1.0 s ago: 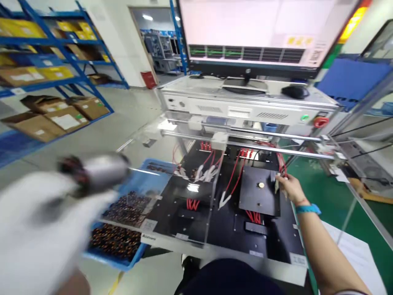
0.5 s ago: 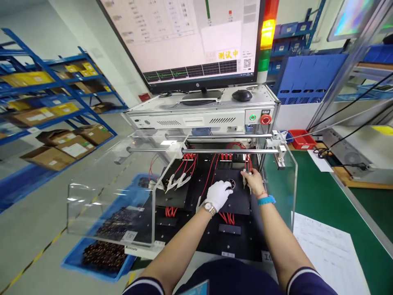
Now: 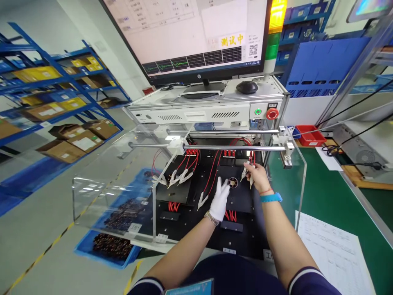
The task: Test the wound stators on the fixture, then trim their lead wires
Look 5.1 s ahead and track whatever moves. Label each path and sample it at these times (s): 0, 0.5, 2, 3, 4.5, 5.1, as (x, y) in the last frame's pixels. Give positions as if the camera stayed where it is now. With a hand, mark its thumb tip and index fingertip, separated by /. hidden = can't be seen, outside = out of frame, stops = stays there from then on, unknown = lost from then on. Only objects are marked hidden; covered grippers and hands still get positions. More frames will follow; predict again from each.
bunch of white test clips on red leads: (247, 175) (241, 176) (241, 176) (240, 176) (242, 184) (242, 184)
single white test clip on red lead: (202, 201) (202, 201) (202, 201) (202, 201) hidden (219, 186)
left hand: (229, 190)/(227, 179) (230, 182)/(223, 177) (234, 188)/(235, 189) (234, 189)/(235, 190) unknown
right hand: (244, 163)/(248, 167) (235, 169)/(243, 168) (240, 167)/(245, 170) (243, 167)/(248, 172) (253, 168)/(261, 161) (252, 169)/(260, 161)

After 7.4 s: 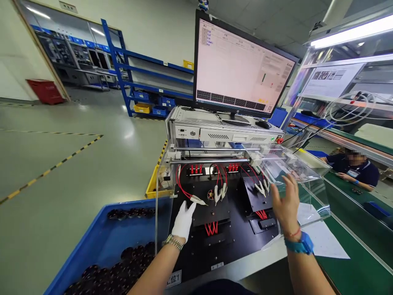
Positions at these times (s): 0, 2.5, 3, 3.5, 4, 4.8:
wound stator: hidden (131, 216) (169, 197) (212, 193) stops
bunch of white test clips on red leads: (220, 193) hidden (222, 189) (224, 185) (221, 183) (220, 184)
left hand: (194, 202)/(189, 199) (135, 217)/(134, 217) (170, 205)/(167, 204) (207, 198)/(208, 192) (206, 202)/(204, 190) (212, 197)/(214, 193)

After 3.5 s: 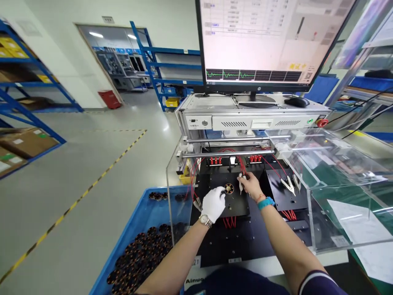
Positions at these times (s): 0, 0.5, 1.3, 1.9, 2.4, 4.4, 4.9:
bunch of white test clips on red leads: (243, 181) (239, 179) (237, 180) (237, 182) (236, 182) (237, 188) (237, 188)
single white test clip on red lead: (198, 203) (198, 203) (198, 203) (198, 203) (198, 203) (211, 194) (215, 194)
left hand: (224, 194)/(225, 187) (223, 198)/(221, 184) (229, 193)/(231, 190) (231, 195)/(232, 195) (230, 195)/(232, 194) (214, 190)/(207, 184) (216, 185)/(210, 189)

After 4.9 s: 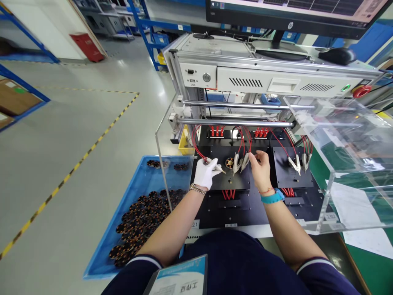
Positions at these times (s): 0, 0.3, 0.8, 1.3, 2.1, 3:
clear acrylic sliding cover: (350, 159) (350, 159) (350, 159) (261, 162) (203, 163) (203, 163)
left hand: (218, 159)/(211, 162) (219, 160)/(212, 162) (204, 171)/(200, 163) (329, 227)/(271, 192) outside/(370, 210) (296, 152)/(282, 142)
right hand: (251, 154)/(256, 152) (252, 156)/(258, 153) (373, 200)/(380, 190) unknown

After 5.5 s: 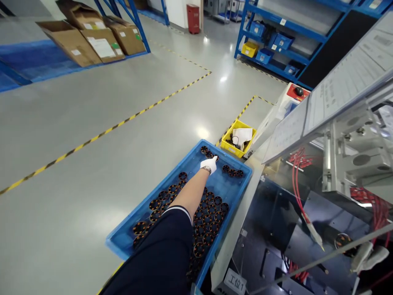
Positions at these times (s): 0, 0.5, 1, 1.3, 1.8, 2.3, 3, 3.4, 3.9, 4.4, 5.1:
wound stator: hidden (210, 168) hidden outside outside outside outside outside outside outside outside
left hand: (216, 165)/(217, 158) (212, 172)/(210, 167) unknown

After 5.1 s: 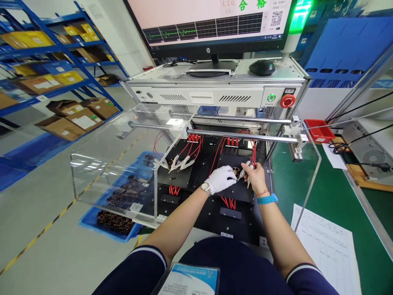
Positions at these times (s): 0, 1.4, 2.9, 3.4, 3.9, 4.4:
left hand: (236, 180)/(236, 181) (235, 180)/(235, 181) (212, 188)/(210, 183) (220, 167)/(216, 169) (222, 166)/(219, 168) (170, 172)/(168, 153)
right hand: (242, 163)/(250, 166) (241, 164)/(248, 166) (256, 161)/(265, 162) (260, 161)/(268, 158) (259, 161)/(267, 158) (267, 162)/(276, 161)

